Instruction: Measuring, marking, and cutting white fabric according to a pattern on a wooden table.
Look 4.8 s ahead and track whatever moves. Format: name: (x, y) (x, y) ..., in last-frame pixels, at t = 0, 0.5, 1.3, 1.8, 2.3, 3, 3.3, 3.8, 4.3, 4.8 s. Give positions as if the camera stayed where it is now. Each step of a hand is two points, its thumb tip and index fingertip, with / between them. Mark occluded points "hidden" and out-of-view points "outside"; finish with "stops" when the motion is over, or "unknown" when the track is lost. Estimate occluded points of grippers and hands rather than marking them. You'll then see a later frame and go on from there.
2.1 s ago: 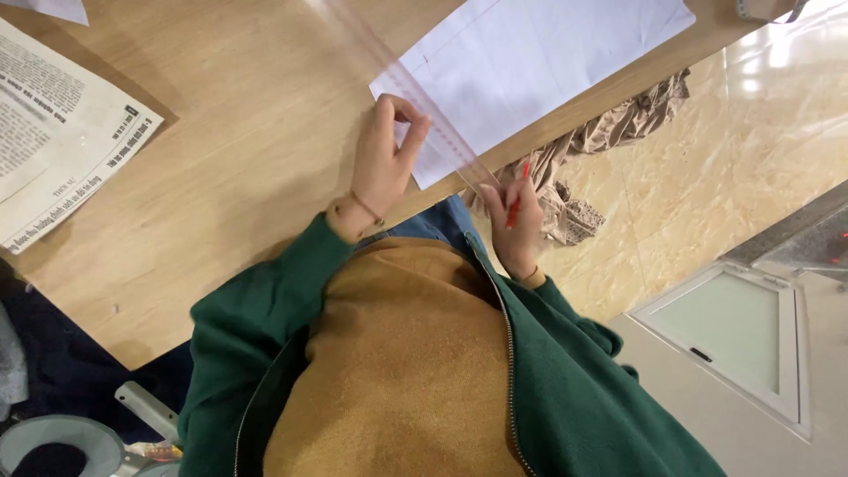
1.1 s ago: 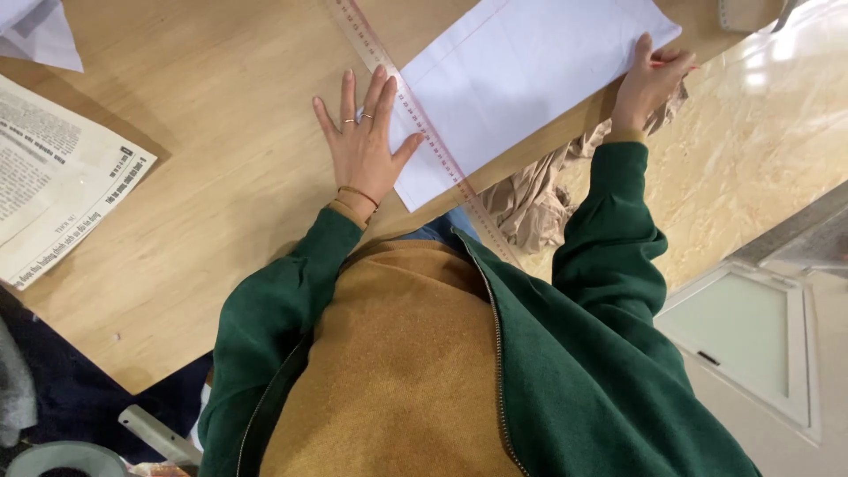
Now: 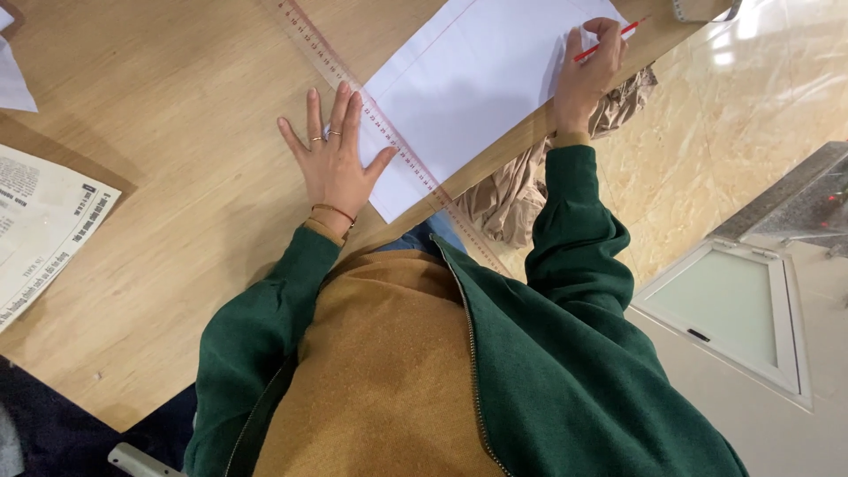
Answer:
clear ruler with red markings: (376, 119) (374, 121) (370, 111) stops
white fabric piece with red lines: (477, 87) (489, 89) (489, 73) (484, 73) (478, 73) (474, 76) (467, 77) (476, 74) (473, 75) (468, 73)
red pen: (606, 42) (459, 54) (410, 44) (398, 50) (404, 62) (401, 74) (401, 73) (408, 70) (404, 84) (401, 96)
left hand: (395, 146)/(356, 89) (396, 145)/(363, 99) (396, 134)/(366, 100) (397, 134)/(365, 101) (394, 133)/(364, 90) (394, 134)/(365, 91) (395, 134)/(373, 97) (396, 133)/(374, 106) (395, 134)/(362, 106) (394, 135)/(379, 94)
right hand: (577, 29)/(585, 30) (435, 63)/(430, 59) (386, 58)/(391, 64) (382, 55)/(388, 60) (384, 70)/(392, 78) (374, 96)/(382, 94) (388, 88)/(376, 87) (390, 69)/(392, 85) (398, 103)/(401, 101) (396, 116)/(403, 114)

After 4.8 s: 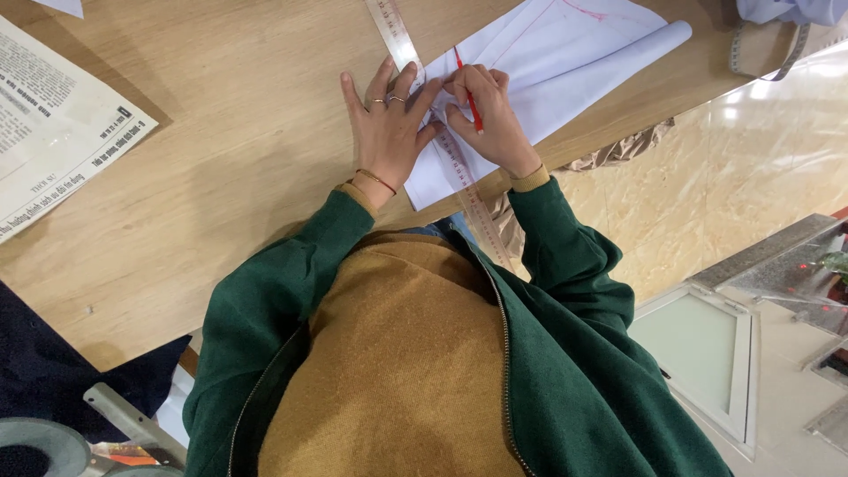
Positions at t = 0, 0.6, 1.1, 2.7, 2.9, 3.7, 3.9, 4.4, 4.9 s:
white fabric piece with red lines: (541, 80) (550, 74) (547, 75) (524, 95) (524, 96) (523, 97) (524, 97) (524, 96) (507, 96)
red pen: (468, 87) (482, 76) (476, 78) hidden hidden (605, 63) (607, 55) (600, 29) (566, 121)
left hand: (442, 124)/(437, 80) (443, 123)/(428, 96) (444, 121)/(428, 96) (439, 131)/(431, 92) (442, 126)/(433, 91) (442, 134)/(432, 90) (440, 134)/(434, 88) (441, 135)/(434, 88) (397, 125)/(389, 99)
right hand: (457, 106)/(466, 106) (478, 49)/(472, 78) (467, 51)/(468, 81) outside unknown

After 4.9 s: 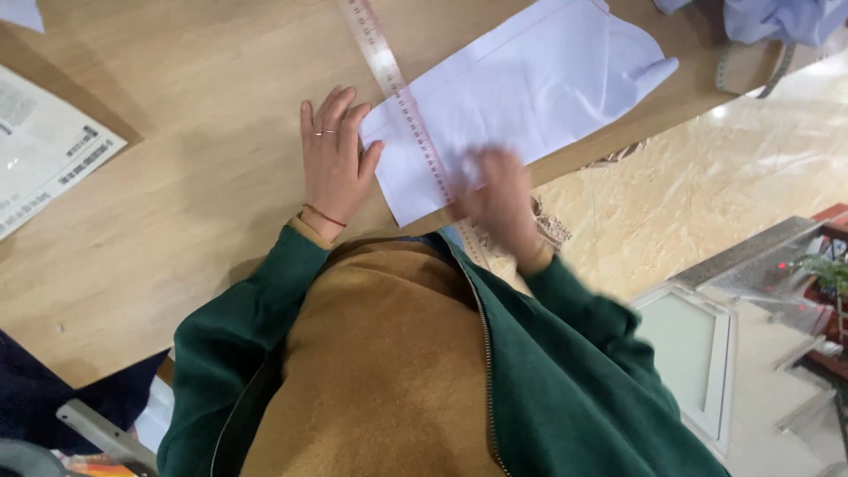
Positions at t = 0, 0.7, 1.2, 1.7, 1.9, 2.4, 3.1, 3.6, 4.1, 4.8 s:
clear ruler with red markings: (401, 98) (462, 92) (316, 32) outside stops
white fabric piece with red lines: (510, 103) (510, 103) (510, 103) (510, 103) (510, 103) (510, 103) (496, 103) (371, 149) (386, 143) (418, 149)
red pen: (551, 135) (512, 233) (422, 77) (219, 148) (163, 291) (20, 448) hidden hidden hidden hidden
left hand: (377, 135)/(369, 109) (413, 182)/(407, 151) (370, 202)/(355, 182) (224, 292)/(187, 283) (190, 309)/(187, 304) (47, 470)/(63, 461) (117, 367)/(120, 352) (184, 301)/(185, 288) (407, 177)/(374, 144) (416, 124)/(350, 119)
right hand: (463, 172)/(469, 149) (491, 221)/(511, 200) (380, 97)/(365, 60) (217, 161)/(172, 159) (166, 296)/(97, 327) (245, 289)/(204, 281) (407, 175)/(405, 115) (286, 209)/(279, 150) (488, 135)/(479, 87) outside

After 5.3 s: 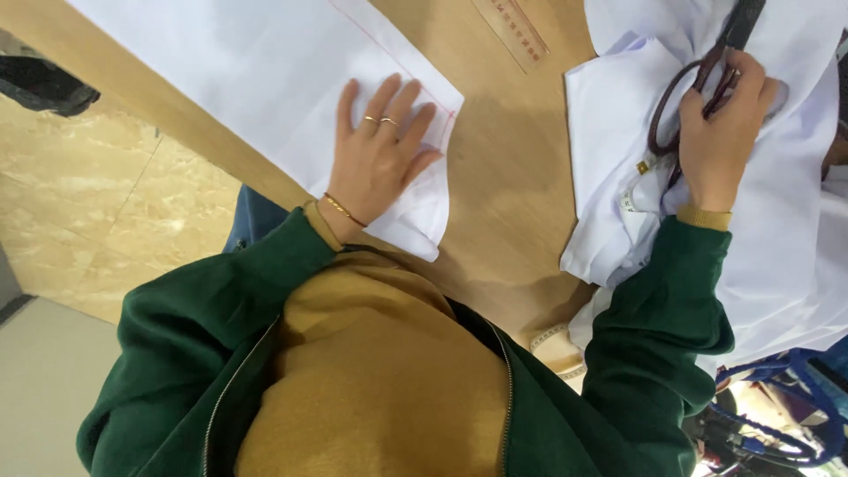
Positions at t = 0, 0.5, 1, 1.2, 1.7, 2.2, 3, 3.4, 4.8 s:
large dark tailor's scissors: (722, 56) (764, 55) (785, 145) (586, 131) (486, 240) (518, 172) (468, 115) (470, 114) (454, 103)
left hand: (443, 147)/(427, 109) (458, 139)/(448, 113) (434, 112)/(438, 104) (418, 110)/(433, 107) (436, 121)/(435, 128) (420, 106)/(424, 125) (431, 114)/(417, 135) (430, 113)/(418, 135) (415, 110)/(416, 129)
right hand: (698, 96)/(728, 57) (732, 106)/(781, 80) (713, 161)/(770, 103) (573, 195)/(588, 183) (479, 334)/(476, 323) (529, 230)/(501, 189) (470, 165)/(464, 118) (472, 160)/(462, 130) (435, 129)/(441, 116)

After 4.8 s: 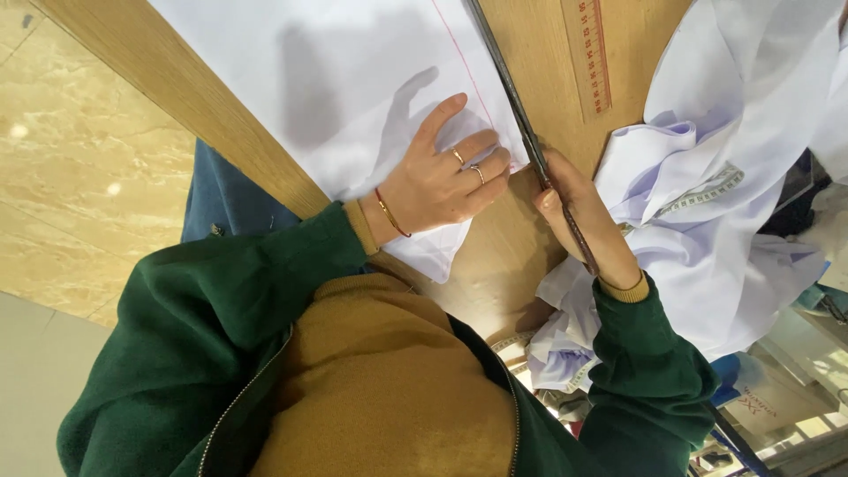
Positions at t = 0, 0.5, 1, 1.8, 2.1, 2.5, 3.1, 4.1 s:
large dark tailor's scissors: (533, 146) (529, 141) (530, 143) (523, 125) (522, 118) (516, 112) (511, 97) (496, 59)
left hand: (508, 154)/(497, 170) (508, 154)/(501, 166) (506, 154)/(501, 166) (507, 162)/(502, 170) (504, 164)/(501, 170) (503, 162)/(501, 169) (499, 164)/(505, 170) (496, 171)/(508, 171)
right hand: (544, 192)/(514, 154) (540, 178)/(515, 177) (536, 187)/(514, 169) (514, 155)/(507, 155) (508, 150)/(505, 147) (516, 144)/(496, 140) (511, 125)/(499, 137) (487, 84)/(483, 98)

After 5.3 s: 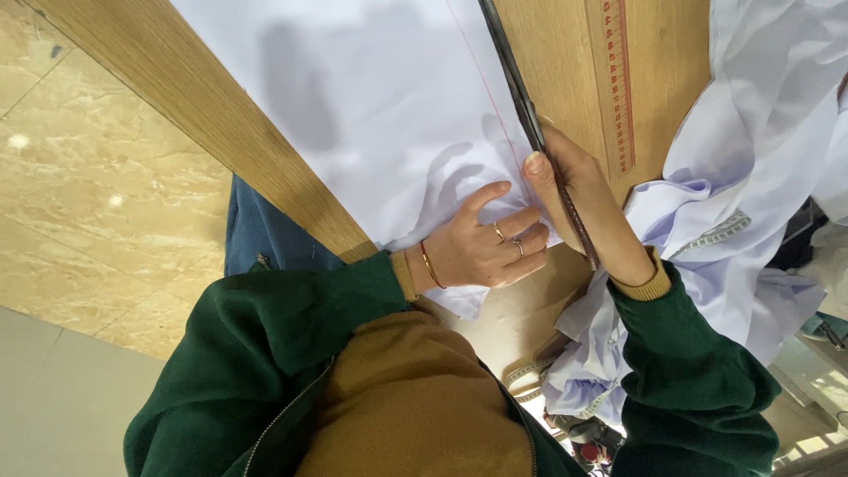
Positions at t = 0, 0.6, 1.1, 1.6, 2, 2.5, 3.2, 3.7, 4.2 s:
large dark tailor's scissors: (529, 119) (520, 96) (515, 86) (512, 70) (505, 65) (508, 54) (626, 198) (577, 269) (567, 263)
left hand: (544, 243)/(545, 245) (546, 244)/(543, 245) (541, 241)/(538, 246) (543, 239)/(528, 253) (541, 238)/(525, 254) (538, 239)/(525, 255) (525, 203)/(529, 192) unknown
right hand: (526, 139)/(516, 152) (513, 129)/(516, 140) (503, 100)/(505, 127) (498, 102)/(498, 87) (500, 100)/(499, 110) (503, 88)/(504, 102) (580, 238)/(598, 231) (538, 296)/(577, 293) (527, 302)/(569, 283)

